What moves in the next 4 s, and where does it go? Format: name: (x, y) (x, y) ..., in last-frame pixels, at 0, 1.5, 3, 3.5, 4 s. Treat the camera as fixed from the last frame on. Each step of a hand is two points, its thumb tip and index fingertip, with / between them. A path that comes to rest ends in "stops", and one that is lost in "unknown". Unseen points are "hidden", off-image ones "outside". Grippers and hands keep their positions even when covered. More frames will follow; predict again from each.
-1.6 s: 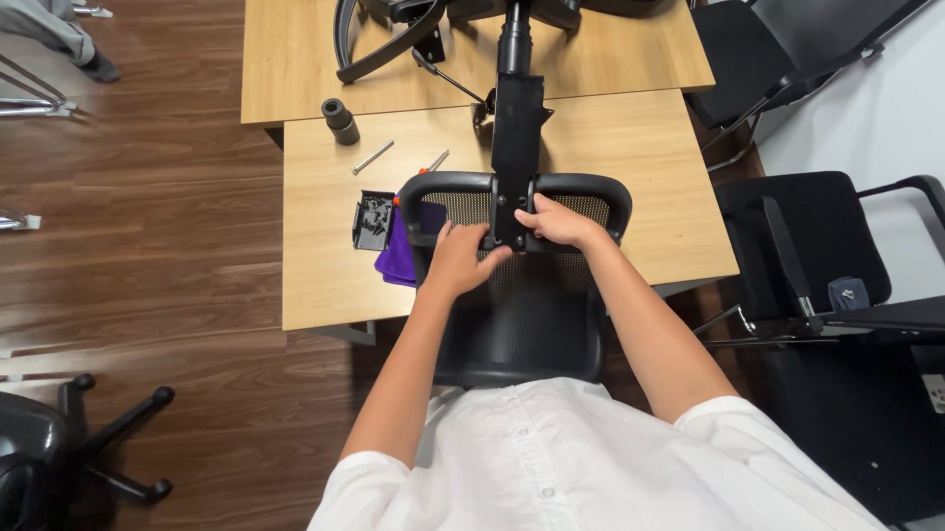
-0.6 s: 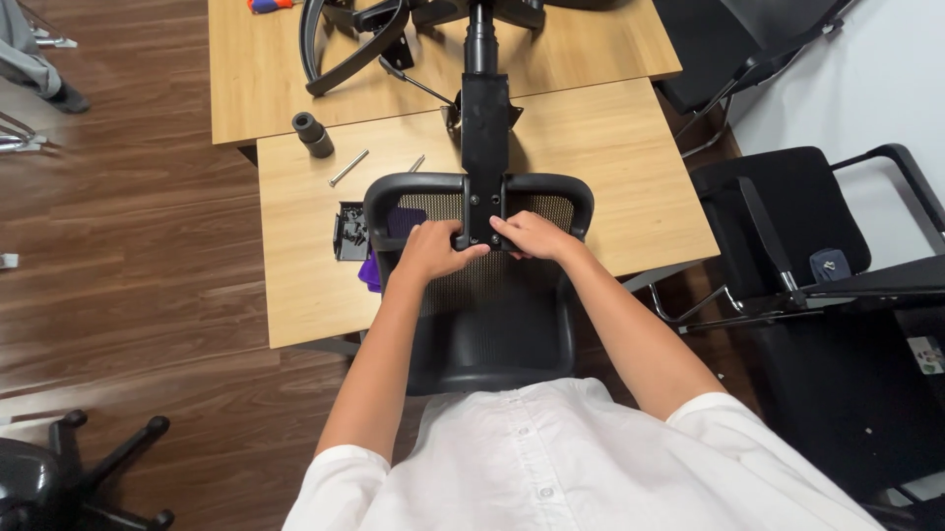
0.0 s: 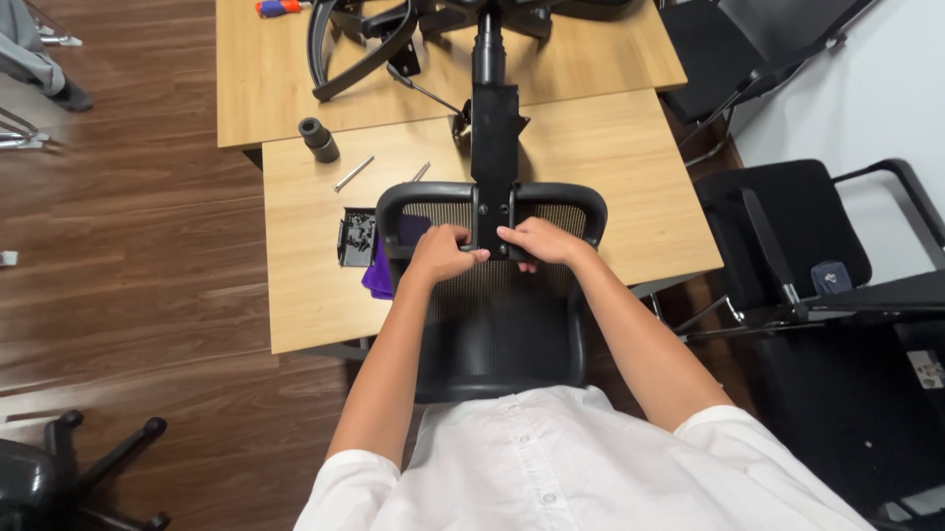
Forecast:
left hand: (486, 256)/(468, 250) (489, 222)/(481, 215) (524, 254)/(518, 240) (521, 256)/(523, 242) (519, 260)/(526, 235)
right hand: (498, 230)/(518, 261) (502, 214)/(495, 225) (505, 214)/(504, 229) (506, 214)/(507, 228) (507, 218)/(512, 232)

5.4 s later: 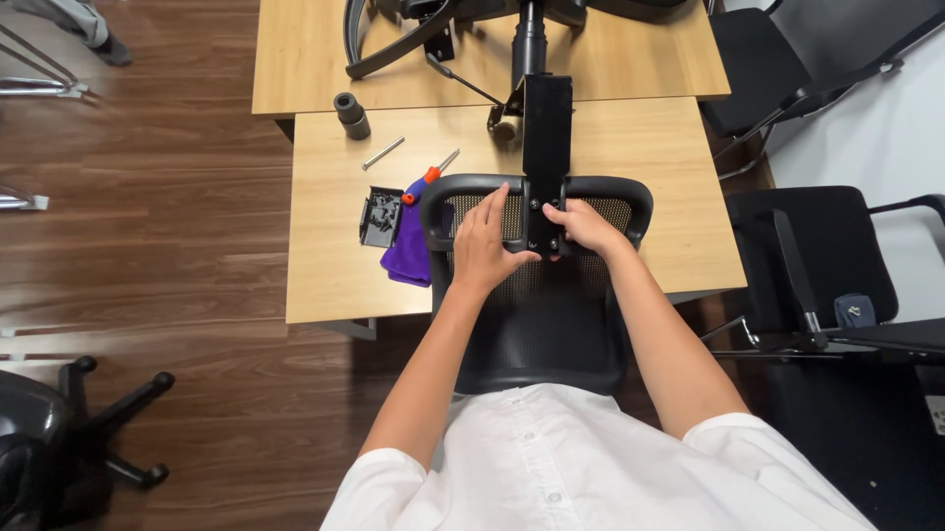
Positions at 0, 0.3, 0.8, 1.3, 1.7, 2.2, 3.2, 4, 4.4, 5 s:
black mesh chair backrest with metal bracket: (539, 285) (535, 280) (535, 276) (541, 271) (545, 271) (544, 266) (517, 243) stops
small dark screw: hidden hidden hidden hidden hidden hidden hidden hidden (378, 182) (417, 170)
left hand: (536, 260)/(503, 182) (538, 255)/(502, 187) (539, 251)/(505, 187) (542, 246)/(509, 183) (540, 244)/(504, 177) (523, 239)/(503, 196) (356, 229)/(350, 220) (368, 204)/(365, 205) (383, 191)/(383, 182) (417, 178)/(417, 169)
right hand: (544, 205)/(543, 224) (544, 198)/(542, 218) (543, 195)/(543, 217) (544, 191)/(542, 210) (543, 193)/(540, 206) (545, 193)/(544, 201) (383, 195)/(389, 189) (374, 197)/(375, 185) (385, 185)/(377, 167) (419, 174)/(412, 160)

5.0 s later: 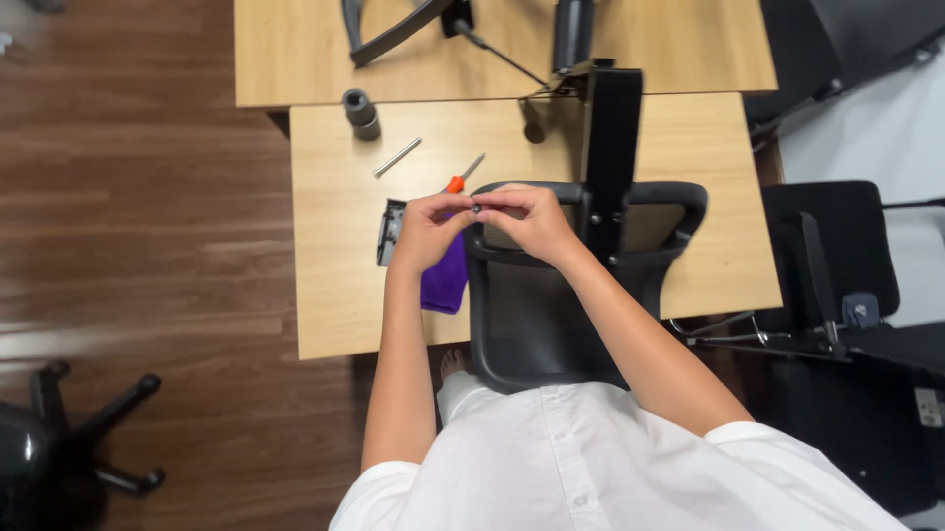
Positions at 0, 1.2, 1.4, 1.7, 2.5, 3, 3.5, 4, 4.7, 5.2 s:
small dark screw: (477, 208) (620, 216) (618, 217) (614, 214) (611, 211) (624, 221) (625, 218) (626, 217) (616, 212) (615, 213)
left hand: (472, 213)/(472, 201) (607, 234)/(613, 208) (610, 233)/(615, 208) (609, 231)/(610, 205) (588, 226)/(583, 207) (622, 233)/(617, 216) (627, 229)/(628, 218) (629, 229)/(632, 208) (618, 225)/(625, 209) (620, 227)/(631, 208)
right hand: (483, 216)/(475, 200) (623, 222)/(625, 209) (619, 220)/(624, 208) (611, 224)/(622, 209) (613, 220)/(602, 208) (605, 231)/(597, 209) stops

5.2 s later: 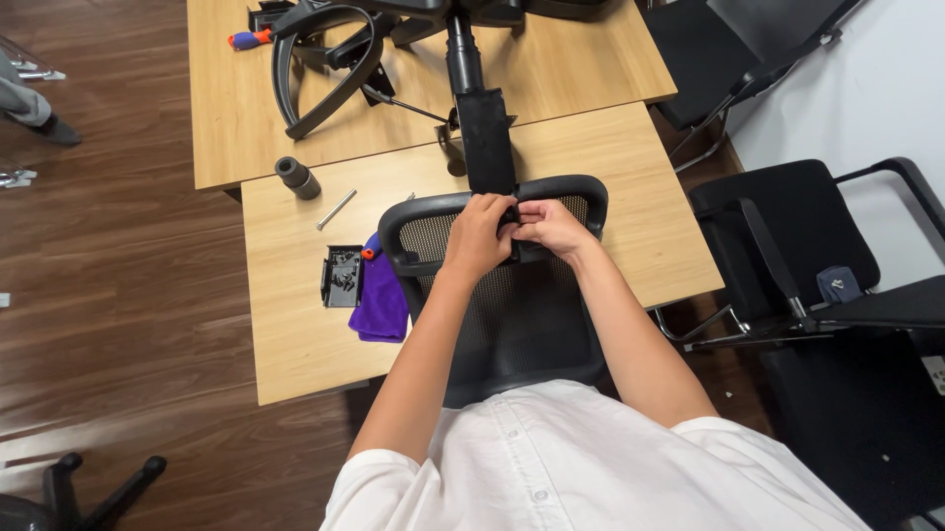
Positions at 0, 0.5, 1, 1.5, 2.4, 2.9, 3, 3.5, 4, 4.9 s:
small dark screw: hidden hidden hidden hidden (347, 263) (373, 247) (374, 247) (446, 240) (494, 234) (495, 247)
left hand: (511, 222)/(513, 203) (463, 227)/(467, 202) (321, 290)/(312, 277) (335, 288)/(328, 280) (350, 262)/(342, 260) (374, 253)/(364, 232) (373, 253)/(365, 234) (443, 244)/(438, 230) (493, 239)/(492, 222) (498, 252)/(496, 239)
right hand: (516, 233)/(505, 213) (517, 234)/(508, 213) (526, 231)/(526, 205) (525, 233)/(526, 210) (522, 238)/(514, 215) (518, 239)/(517, 211) (522, 236)/(525, 210) (451, 252)/(444, 229) (502, 235)/(498, 226) (500, 248)/(514, 245)

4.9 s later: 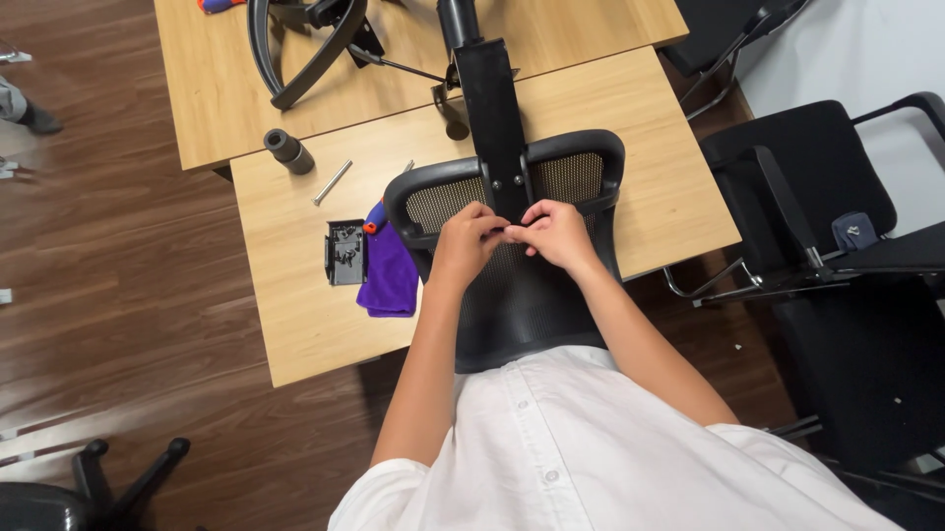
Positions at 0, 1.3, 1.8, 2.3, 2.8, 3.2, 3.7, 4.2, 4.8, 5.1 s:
right hand: (510, 230)/(524, 225) (511, 206)/(519, 208) stops

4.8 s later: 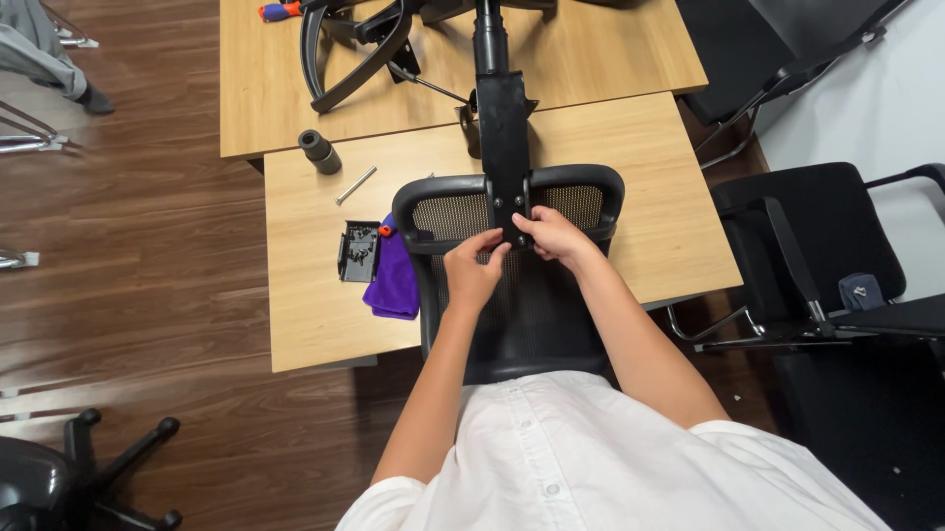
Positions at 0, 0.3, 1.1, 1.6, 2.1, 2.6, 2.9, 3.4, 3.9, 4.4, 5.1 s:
orange and blue screwdriver: (388, 224) (388, 224) (405, 204) (380, 171) (501, 157) (561, 176) (573, 177) (600, 173) (624, 165) (608, 173) (586, 177)
small dark screw: (502, 240) (504, 242) (521, 247) stops
left hand: (506, 247)/(500, 230) (504, 245)/(495, 231) (401, 233)/(392, 222) (385, 197)/(369, 190) (494, 199)/(478, 178) (514, 224)/(516, 205) (520, 224)/(517, 213) (524, 214)/(522, 207) (535, 220)/(531, 212) (534, 213)/(530, 208) (537, 212)/(535, 208)
right hand: (514, 214)/(522, 228) (517, 217)/(526, 232) (506, 190)/(515, 195) (502, 186)/(506, 192) (497, 176)/(494, 168) (560, 187)/(552, 174) (580, 190)/(567, 173) (586, 192)/(587, 173) (608, 176)/(609, 157) (596, 180)/(598, 164) (574, 188)/(576, 171)

